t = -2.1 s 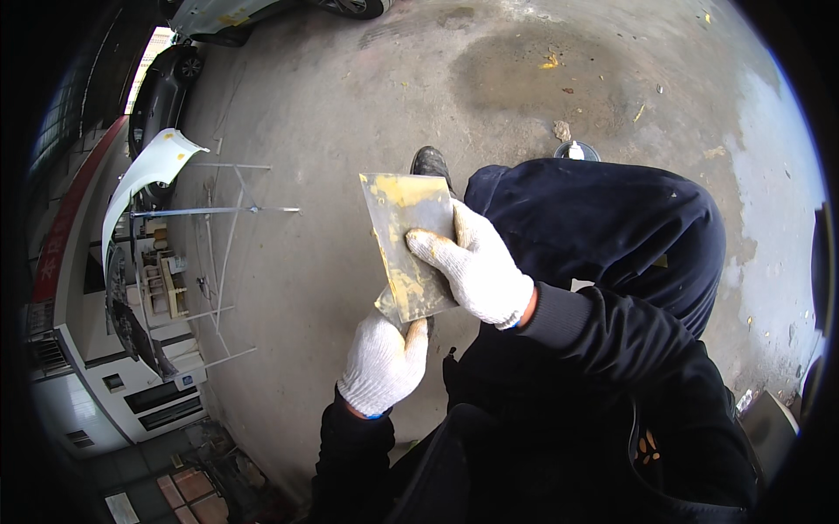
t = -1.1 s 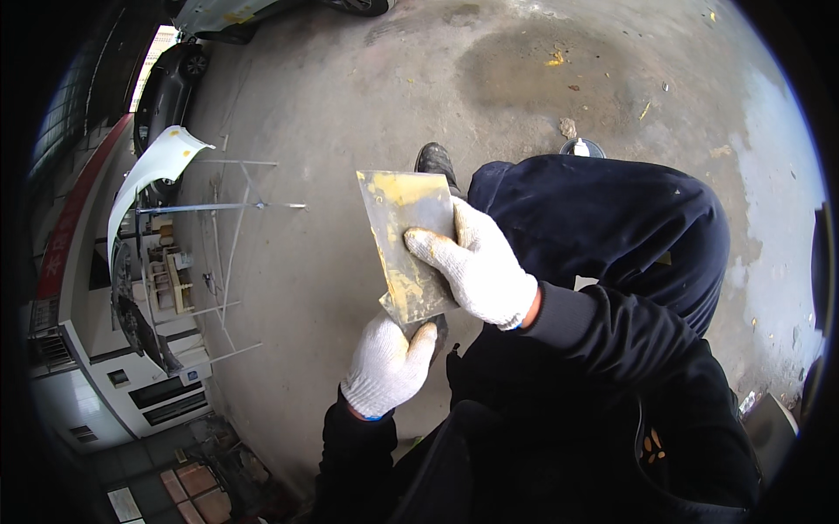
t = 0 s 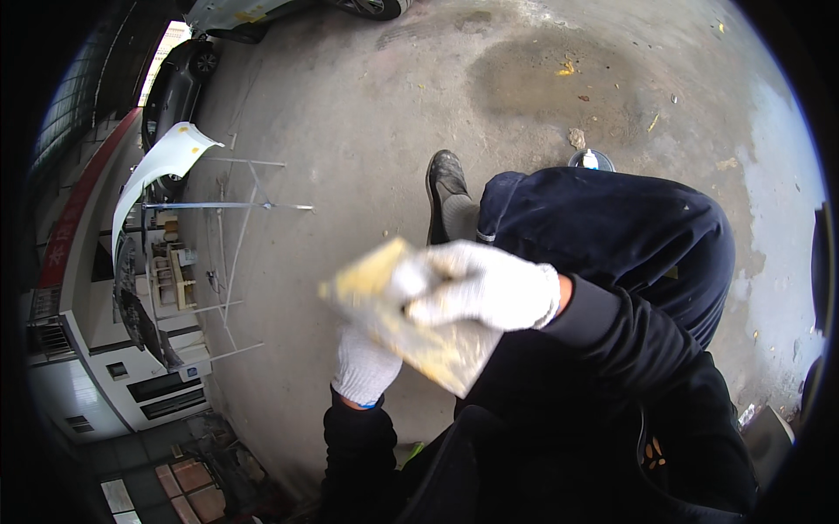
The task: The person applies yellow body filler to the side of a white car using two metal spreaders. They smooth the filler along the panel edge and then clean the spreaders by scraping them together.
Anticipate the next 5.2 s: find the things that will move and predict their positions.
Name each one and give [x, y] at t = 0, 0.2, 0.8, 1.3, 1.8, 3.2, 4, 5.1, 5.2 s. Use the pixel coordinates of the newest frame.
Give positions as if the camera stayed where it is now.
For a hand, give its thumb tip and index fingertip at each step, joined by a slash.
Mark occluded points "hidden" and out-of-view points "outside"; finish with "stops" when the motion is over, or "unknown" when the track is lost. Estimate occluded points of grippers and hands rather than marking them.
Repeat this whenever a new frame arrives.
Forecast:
metal spreader with yellow filler stains: [409, 314] [457, 209] [431, 253] [417, 272] [429, 242] [390, 346] [422, 385] [439, 196] [428, 209]
darker, cleaner metal spreader: [390, 312] [386, 310] [360, 343] [396, 363] [399, 362] [418, 295] [390, 312] [410, 346] [430, 354]
left hand: [400, 324]/[390, 301] [382, 326]/[380, 295] [344, 304]/[380, 322] [412, 316]/[428, 317] [401, 310]/[422, 348] [388, 299]/[433, 288] [379, 287]/[399, 309] [397, 337]/[403, 311] [413, 347]/[424, 319]
right hand: [417, 307]/[389, 290] [449, 194]/[431, 198] [431, 239]/[414, 234] [422, 267]/[405, 244] [427, 249]/[415, 229] [410, 340]/[398, 306] [428, 387]/[418, 363] [449, 197]/[435, 180] [440, 220]/[421, 191]

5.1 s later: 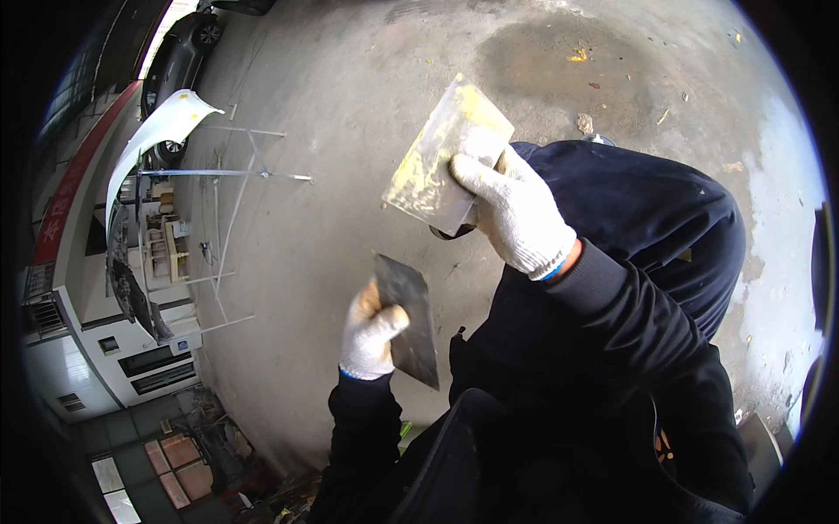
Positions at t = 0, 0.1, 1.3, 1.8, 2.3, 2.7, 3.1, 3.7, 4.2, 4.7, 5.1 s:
metal spreader with yellow filler stains: [448, 157] [438, 168] [414, 239] [400, 257] [407, 259] [408, 262] [414, 266] [422, 263] [419, 259] [337, 331] [394, 269]
darker, cleaner metal spreader: [408, 318] [428, 327] [417, 303] [400, 304] [402, 302] [407, 304] [412, 304] [422, 297] [387, 299] [358, 296] [362, 316]
left hand: [394, 308]/[401, 280] [411, 318]/[424, 290] [405, 289]/[409, 261] [399, 287]/[400, 270] [402, 289]/[403, 273] [407, 290]/[406, 278] [410, 290]/[403, 286] [422, 288]/[414, 282] [386, 294]/[388, 276] [371, 313]/[365, 289] [358, 316]/[356, 303]
right hand: [460, 158]/[444, 142] [451, 180]/[431, 151] [431, 257]/[408, 230] [442, 271]/[417, 246] [466, 279]/[424, 245] [456, 276]/[436, 253] [458, 279]/[447, 263] [461, 282]/[459, 274] [447, 274]/[452, 260] [387, 333]/[353, 306] [416, 278]/[415, 265]

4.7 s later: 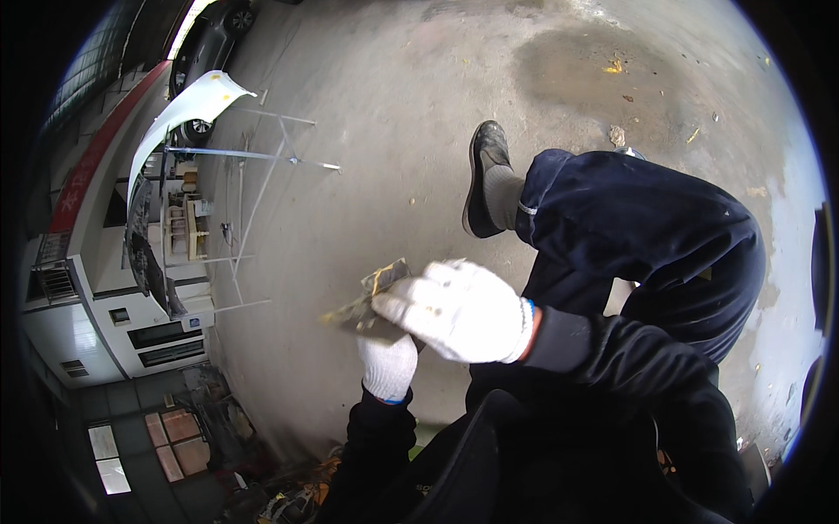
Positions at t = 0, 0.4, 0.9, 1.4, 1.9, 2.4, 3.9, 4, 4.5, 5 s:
metal spreader with yellow filler stains: [367, 317] [427, 261] [452, 271] [473, 258] [525, 219] [485, 205] [450, 257] [447, 271] [442, 246] [428, 256]
darker, cleaner metal spreader: [388, 286] [390, 306] [447, 330] [397, 313] [477, 310] [379, 280] [390, 293] [393, 292] [378, 308] [379, 318]
left hand: [401, 303]/[395, 279] [386, 305]/[385, 292] [431, 306]/[442, 281] [379, 295]/[387, 265] [462, 302]/[467, 272] [366, 283]/[360, 265] [389, 289]/[393, 292] [394, 291]/[395, 295] [356, 294]/[363, 281] [357, 296]/[381, 291]
right hand: [417, 324]/[387, 294] [447, 273]/[448, 260] [437, 248]/[449, 248] [475, 226]/[454, 250] [523, 181]/[457, 192] [488, 182]/[469, 173] [444, 273]/[435, 252] [439, 284]/[426, 260] [454, 257]/[457, 249] [450, 280]/[422, 254]

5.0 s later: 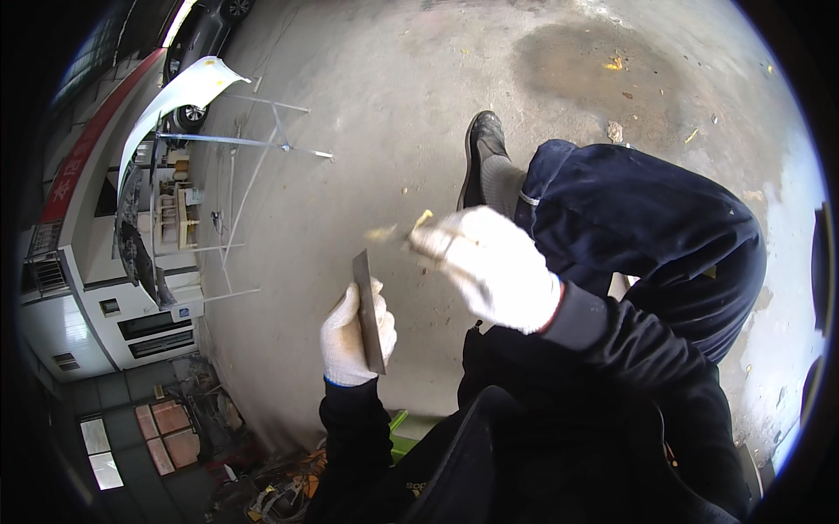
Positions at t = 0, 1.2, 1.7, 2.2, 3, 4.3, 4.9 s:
metal spreader with yellow filler stains: [422, 246] [451, 250] [398, 326] [427, 230] [396, 334] [387, 327] [400, 314]
darker, cleaner metal spreader: [368, 312] [380, 339] [385, 354] [388, 313] [349, 284] [400, 282] [415, 350]
left hand: [346, 288]/[371, 283] [371, 303]/[400, 326] [376, 317]/[374, 327] [381, 341]/[391, 285] [317, 350]/[349, 227] [391, 296]/[428, 268] [421, 350]/[441, 298]
right hand: [445, 272]/[416, 244] [445, 260]/[426, 239] [436, 312]/[421, 294] [454, 246]/[440, 221] [425, 348]/[390, 310] [425, 331]/[396, 291] [435, 325]/[401, 283]

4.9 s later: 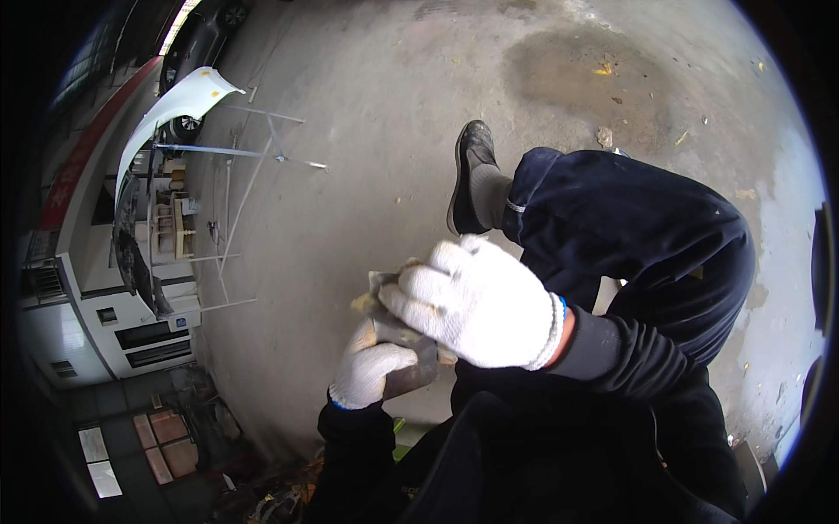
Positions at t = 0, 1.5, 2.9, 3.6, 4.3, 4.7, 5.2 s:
metal spreader with yellow filler stains: [391, 318] [399, 280] [440, 271] [436, 296] [447, 284] [452, 259] [502, 250]
darker, cleaner metal spreader: [406, 354] [399, 321] [375, 314] [412, 311] [415, 313] [412, 332] [413, 304]
left hand: [413, 354]/[431, 304] [410, 340]/[401, 271] [349, 270]/[386, 288] [384, 264]/[430, 287] [386, 265]/[428, 292] [381, 271]/[408, 305] [374, 268]/[399, 276]
right hand: [425, 329]/[391, 289] [432, 296]/[412, 257] [420, 259]/[450, 240] [413, 321]/[448, 278] [421, 300]/[458, 261] [428, 276]/[466, 245] [490, 204]/[460, 226]

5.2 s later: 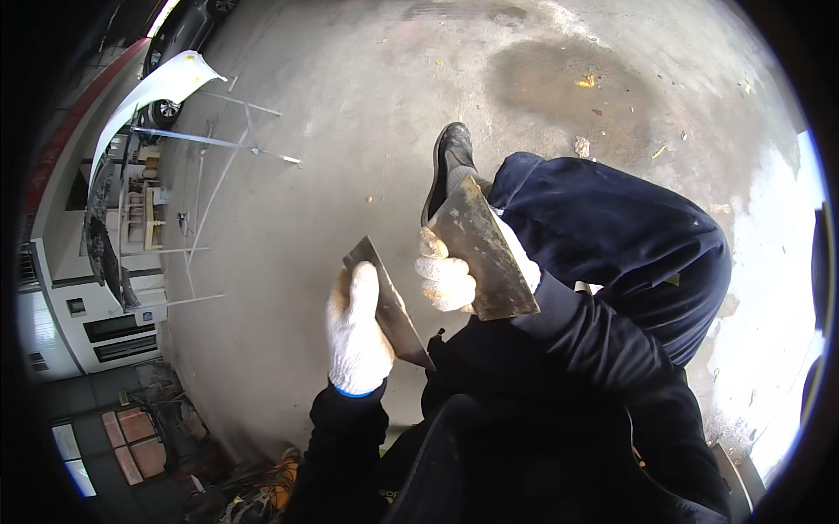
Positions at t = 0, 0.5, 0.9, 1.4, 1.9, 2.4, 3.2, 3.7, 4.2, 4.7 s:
metal spreader with yellow filler stains: [482, 252] [455, 217] [428, 244] [399, 237] [373, 293] [401, 228] [386, 236] [375, 277] [352, 285] [352, 315]
darker, cleaner metal spreader: [391, 303] [348, 284] [345, 283] [357, 293] [345, 297] [333, 300] [288, 320] [446, 245] [440, 200] [428, 230]
left hand: [353, 264]/[377, 274] [336, 294]/[320, 268] [325, 303]/[302, 285] [321, 292]/[322, 280] [344, 316]/[318, 297] [330, 339]/[335, 334] [292, 327]/[277, 306] [344, 325]/[370, 274] [333, 333]/[330, 283] [368, 369]/[343, 323]
right hand: [472, 206]/[443, 226] [460, 186]/[443, 181] [437, 223]/[427, 209] [422, 241]/[413, 230] [397, 300]/[386, 270] [420, 256]/[415, 237] [425, 281]/[390, 248] [396, 325]/[366, 295] [446, 231]/[447, 165] [432, 216]/[414, 202]

